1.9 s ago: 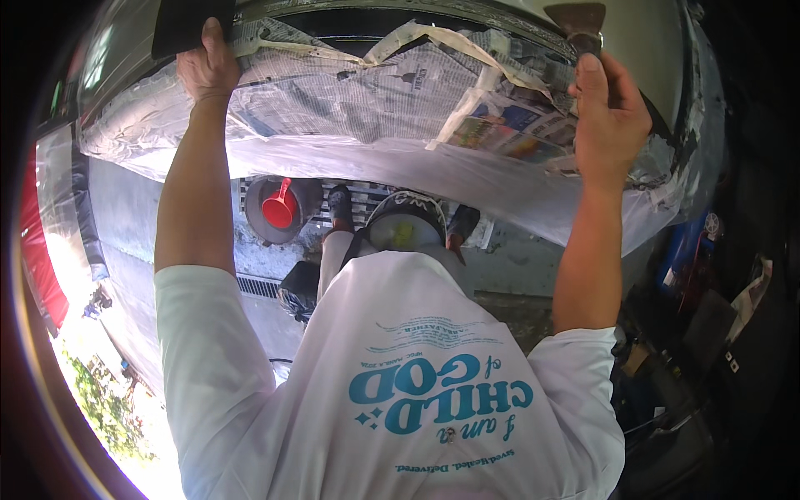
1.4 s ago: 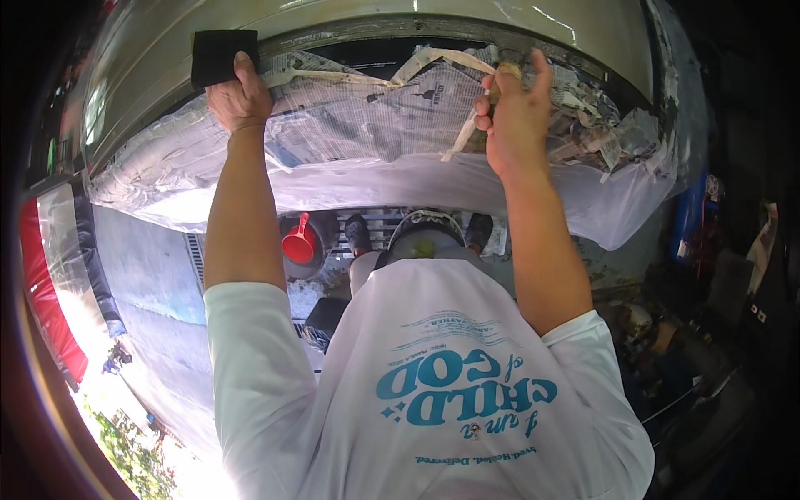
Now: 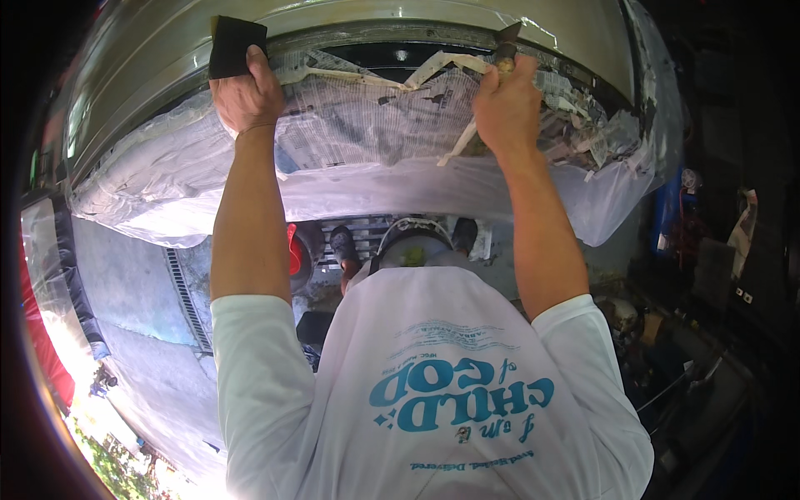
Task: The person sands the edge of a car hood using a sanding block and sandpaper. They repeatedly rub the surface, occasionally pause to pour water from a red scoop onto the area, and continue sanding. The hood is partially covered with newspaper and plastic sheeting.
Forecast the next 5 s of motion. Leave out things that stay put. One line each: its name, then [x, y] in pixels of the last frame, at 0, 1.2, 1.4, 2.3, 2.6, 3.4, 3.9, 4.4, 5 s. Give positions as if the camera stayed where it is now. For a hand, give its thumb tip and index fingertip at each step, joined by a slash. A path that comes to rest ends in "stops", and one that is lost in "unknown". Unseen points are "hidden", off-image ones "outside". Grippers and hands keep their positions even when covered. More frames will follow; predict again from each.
metal scraper with wooden handle: [505, 52] [524, 62] [539, 62] [490, 31] [498, 28] [484, 27] [487, 25] [480, 30] [470, 23]
right hand: [492, 72]/[513, 62] [514, 80]/[531, 70] [534, 81]/[547, 68] [503, 26]/[498, 16] [510, 30]/[509, 19] [496, 37]/[499, 26] [495, 30]/[498, 20] [485, 33]/[495, 23] [486, 30]/[493, 23]

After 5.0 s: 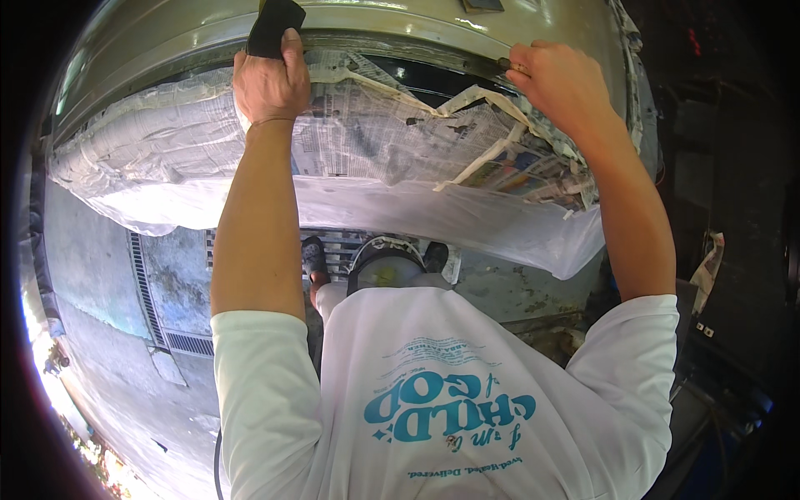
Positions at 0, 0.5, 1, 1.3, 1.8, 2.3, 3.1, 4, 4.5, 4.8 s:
black sandpaper pad: [274, 26] [278, 28] [274, 27] [272, 25] [264, 29] [256, 29] [264, 13] [301, 24] [309, 23] [299, 32]
metal scraper with wooden handle: [505, 64] [501, 55] [509, 54] [598, 155] [583, 205] [586, 216] [592, 270] [601, 136] stops
left hand: [292, 36]/[295, 24] [291, 33]/[291, 15] [291, 33]/[288, 24] [292, 32]/[287, 23] [283, 33]/[276, 20] [275, 33]/[264, 20] [285, 19]/[269, 23] [336, 19]/[302, 51] [341, 23]/[313, 42] [337, 38]/[308, 50]
right hand: [518, 74]/[526, 69] [512, 54]/[521, 45] [521, 55]/[528, 41] [610, 171]/[596, 170] [582, 219]/[581, 207] [582, 230]/[579, 222] [590, 288]/[592, 274] [606, 144]/[604, 137] [605, 134]/[603, 133] [601, 130]/[602, 129]

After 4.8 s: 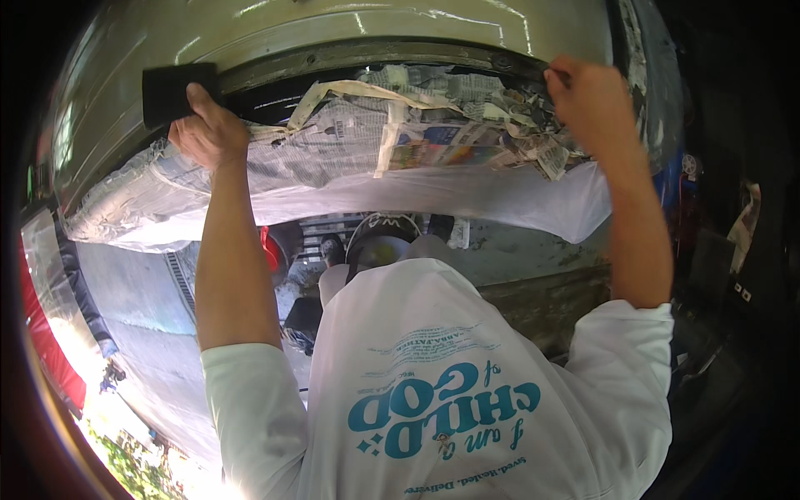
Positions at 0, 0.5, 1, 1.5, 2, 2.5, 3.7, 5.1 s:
black sandpaper pad: [178, 92] [175, 86] [176, 86] [178, 89] [180, 83] [178, 84] [181, 79] [181, 75]
metal scraper with wooden handle: [550, 74] [571, 81] [537, 88] [548, 65] [543, 67] [543, 62] [550, 77] [548, 65]
right hand: [551, 70]/[557, 68] [576, 90]/[576, 74] [543, 98]/[549, 79] [549, 73]/[549, 61] [547, 72]/[549, 65] [548, 64]/[550, 61] [552, 77]/[556, 71] [553, 66]/[556, 63]

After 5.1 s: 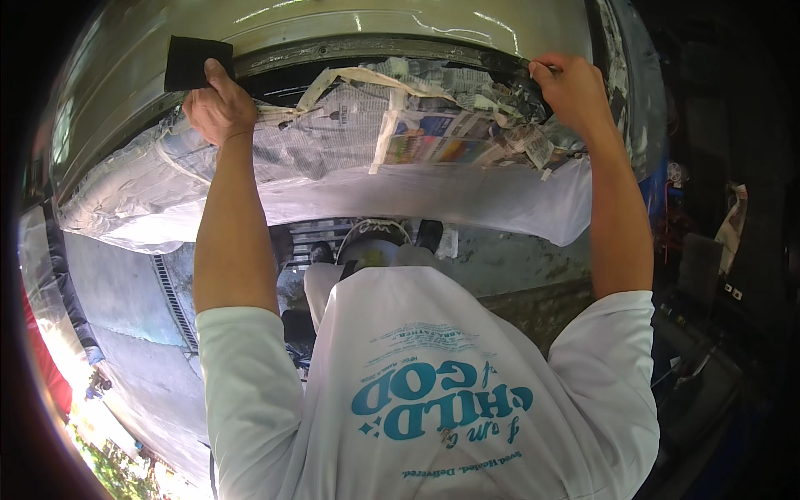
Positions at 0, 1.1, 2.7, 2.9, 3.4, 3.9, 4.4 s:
right hand: [536, 67]/[538, 66] [524, 60]/[529, 56] [530, 84]/[534, 77] [535, 81]/[540, 76] [536, 70]/[541, 69] [529, 57]/[537, 56] [529, 62]/[539, 61]

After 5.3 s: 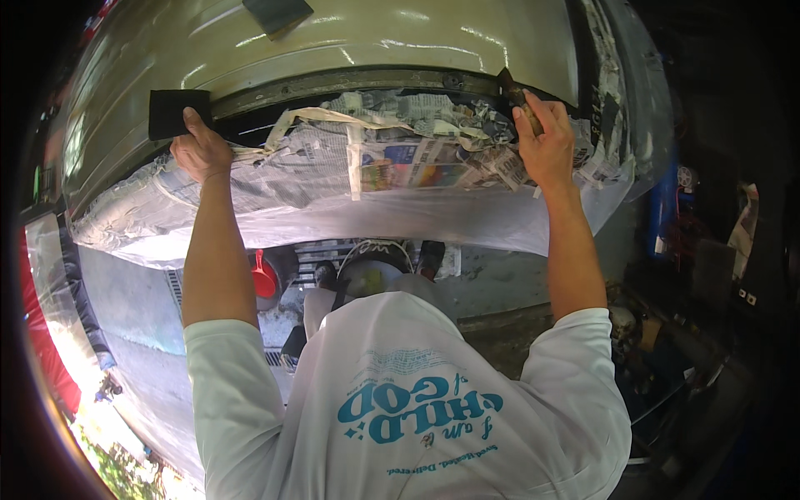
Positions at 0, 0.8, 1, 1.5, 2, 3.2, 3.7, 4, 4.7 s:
metal scraper with wooden handle: [518, 97] [544, 109] [523, 110] [508, 97] [505, 95] [514, 97] [540, 100] [517, 89] [520, 84]
left hand: [188, 109]/[195, 121] [178, 112]/[188, 139] [179, 110]/[189, 138] [195, 106]/[200, 118] [192, 106]/[200, 123] [189, 108]/[196, 118] [189, 106]/[197, 129] stops
right hand: [519, 113]/[529, 95] [541, 123]/[545, 111] [519, 122]/[529, 105] [500, 109]/[517, 92] [500, 110]/[514, 91] [509, 111]/[518, 92] [540, 115]/[548, 100] [524, 104]/[529, 85] [525, 99]/[532, 82]

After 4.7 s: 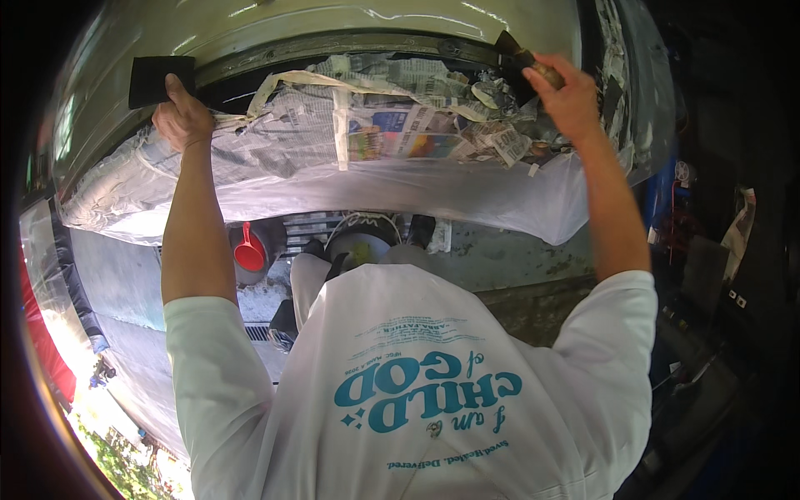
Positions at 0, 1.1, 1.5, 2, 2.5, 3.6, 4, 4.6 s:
black sandpaper pad: [160, 81] [147, 85] [155, 81] [160, 81] [172, 69] [171, 73] [173, 66] [166, 76]
metal scraper with wooden handle: [525, 59] [486, 49] [528, 69] [520, 82] [496, 76] [500, 55] [524, 52] [500, 64]
left hand: [173, 73]/[184, 97] [160, 79]/[161, 99] [167, 70]/[168, 90] [174, 72]/[178, 92] [184, 68]/[188, 74] [182, 73]/[186, 73] [184, 67]/[186, 68] [179, 73]/[182, 89]
right hand: [529, 75]/[537, 58] [499, 69]/[509, 53] [533, 83]/[540, 67] [521, 92]/[528, 71] [493, 81]/[504, 71] [500, 61]/[510, 58] [522, 69]/[530, 59] [498, 76]/[509, 59]

